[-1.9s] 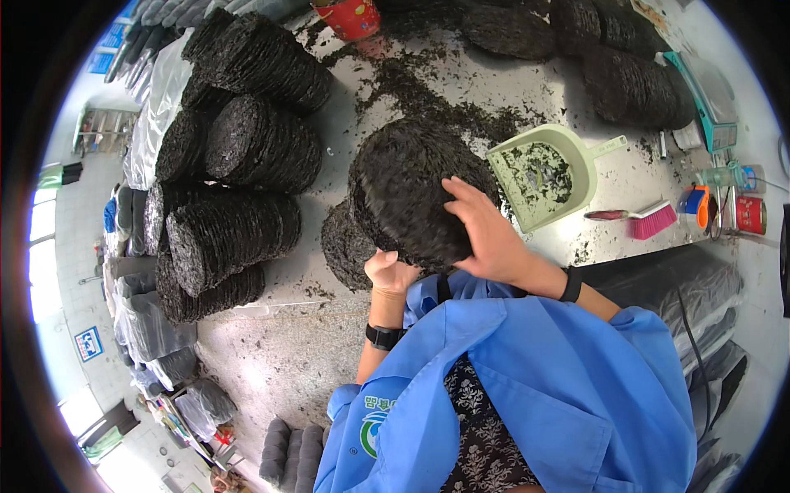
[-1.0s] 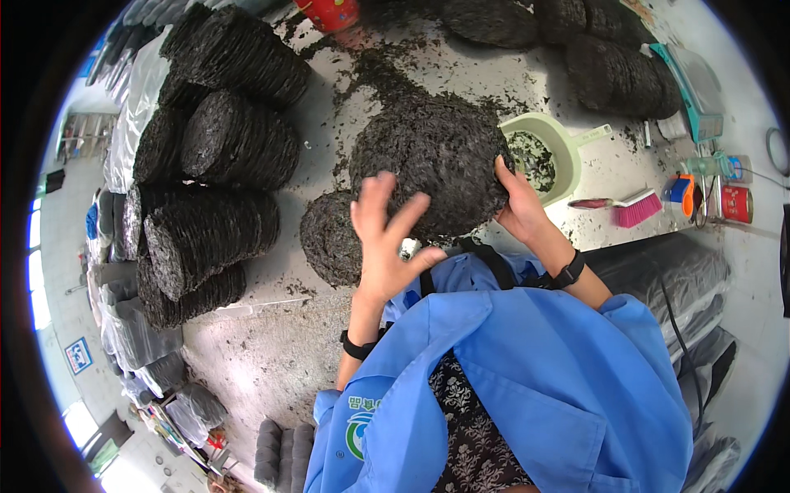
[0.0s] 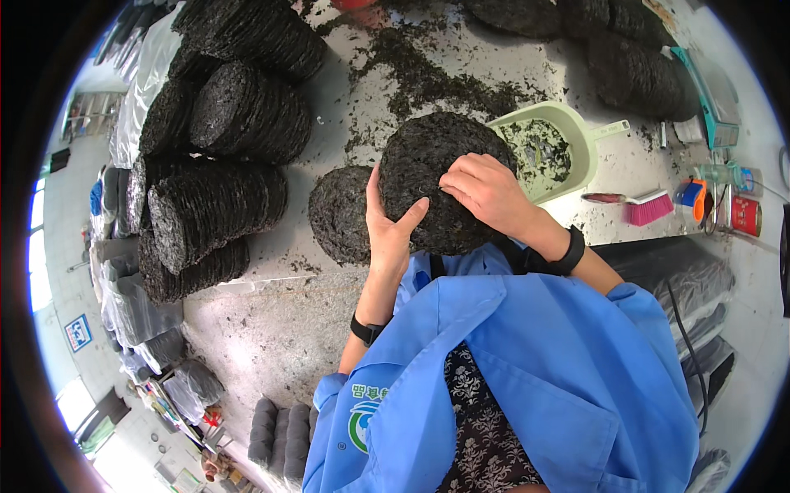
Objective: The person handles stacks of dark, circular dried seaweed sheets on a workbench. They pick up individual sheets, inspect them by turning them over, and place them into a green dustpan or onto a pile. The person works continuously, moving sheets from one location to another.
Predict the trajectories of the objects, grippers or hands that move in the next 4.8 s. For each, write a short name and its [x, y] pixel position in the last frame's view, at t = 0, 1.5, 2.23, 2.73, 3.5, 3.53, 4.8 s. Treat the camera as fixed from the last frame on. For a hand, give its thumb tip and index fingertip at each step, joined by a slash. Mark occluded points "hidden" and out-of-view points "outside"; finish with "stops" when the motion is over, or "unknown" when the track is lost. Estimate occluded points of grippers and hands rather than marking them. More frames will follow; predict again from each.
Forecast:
round dried seaweed sheet: [446, 181] [353, 219] stops
round dried seaweed sheet: hidden [443, 165] [429, 145] [428, 130] [424, 141] [429, 143] [518, 121]
left hand: [426, 203]/[383, 165] [323, 248]/[288, 241] [374, 170]/[386, 163] [409, 161]/[416, 149] [415, 191]/[406, 157] [426, 193]/[413, 155] [340, 220]/[345, 187]
right hand: [448, 190]/[450, 184] [475, 202]/[466, 166] [482, 179]/[467, 159] [454, 200]/[456, 195] [522, 165]/[526, 159] [506, 181]/[512, 160] [571, 136]/[589, 112]

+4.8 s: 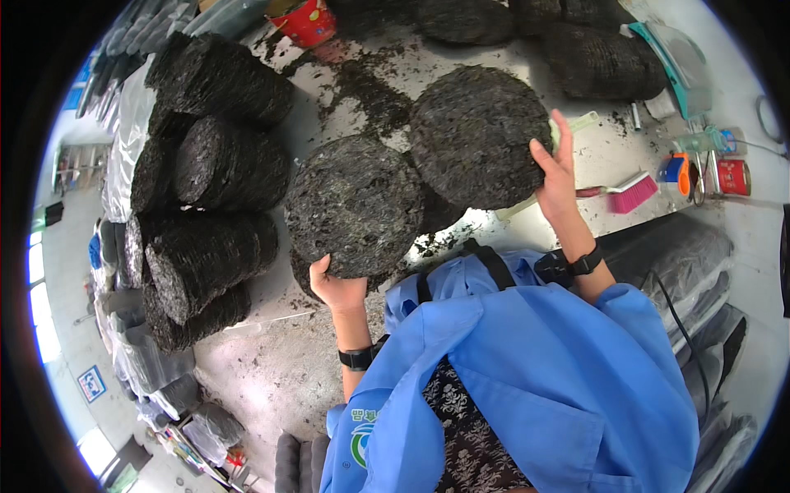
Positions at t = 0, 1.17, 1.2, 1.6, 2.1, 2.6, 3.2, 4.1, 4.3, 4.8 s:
round dried seaweed sheet: [480, 137] [473, 125] [477, 123] [481, 127] [438, 176] [415, 204] [331, 255] stops
round dried seaweed sheet: hidden hidden hidden hidden hidden hidden [425, 189] [368, 169] [386, 179] [396, 181]
left hand: [324, 259]/[326, 226] [332, 245]/[335, 218] [329, 247]/[332, 220] [321, 250]/[324, 224] [396, 253]/[434, 220] [378, 222]/[356, 200] [311, 267]/[279, 260] [362, 210]/[364, 187] [368, 232]/[368, 198] [393, 254]/[374, 207]
right hand: [535, 143]/[550, 113] [528, 133]/[517, 123] [542, 128]/[530, 117] [545, 134]/[532, 123] [506, 157]/[497, 136] [497, 151]/[475, 142] [456, 224]/[434, 193] [404, 249]/[395, 208] [442, 178]/[441, 168] [450, 194]/[451, 190]

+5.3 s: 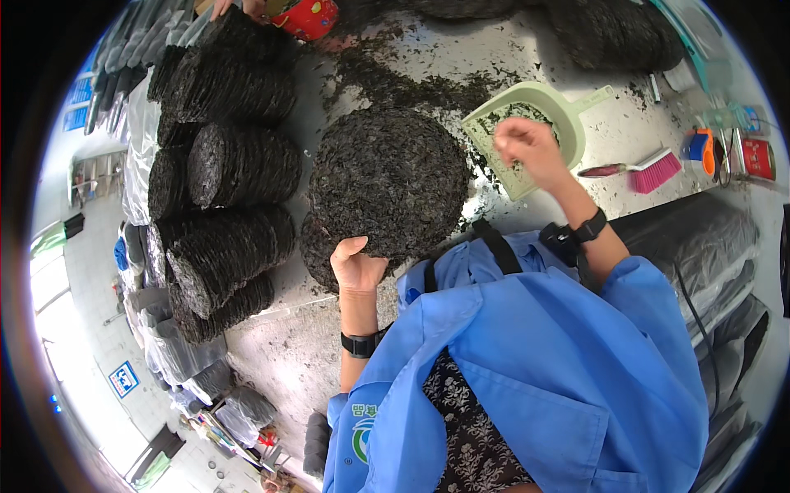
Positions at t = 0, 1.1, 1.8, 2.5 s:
round dried seaweed sheet: [388, 182] [419, 181] [418, 183] [408, 188]
left hand: [360, 244]/[363, 199] [388, 235]/[396, 201] [399, 249]/[389, 204] [371, 248]/[377, 201]
right hand: [498, 143]/[498, 144] [466, 179]/[464, 176] [471, 198]/[461, 191] [519, 133]/[519, 134]

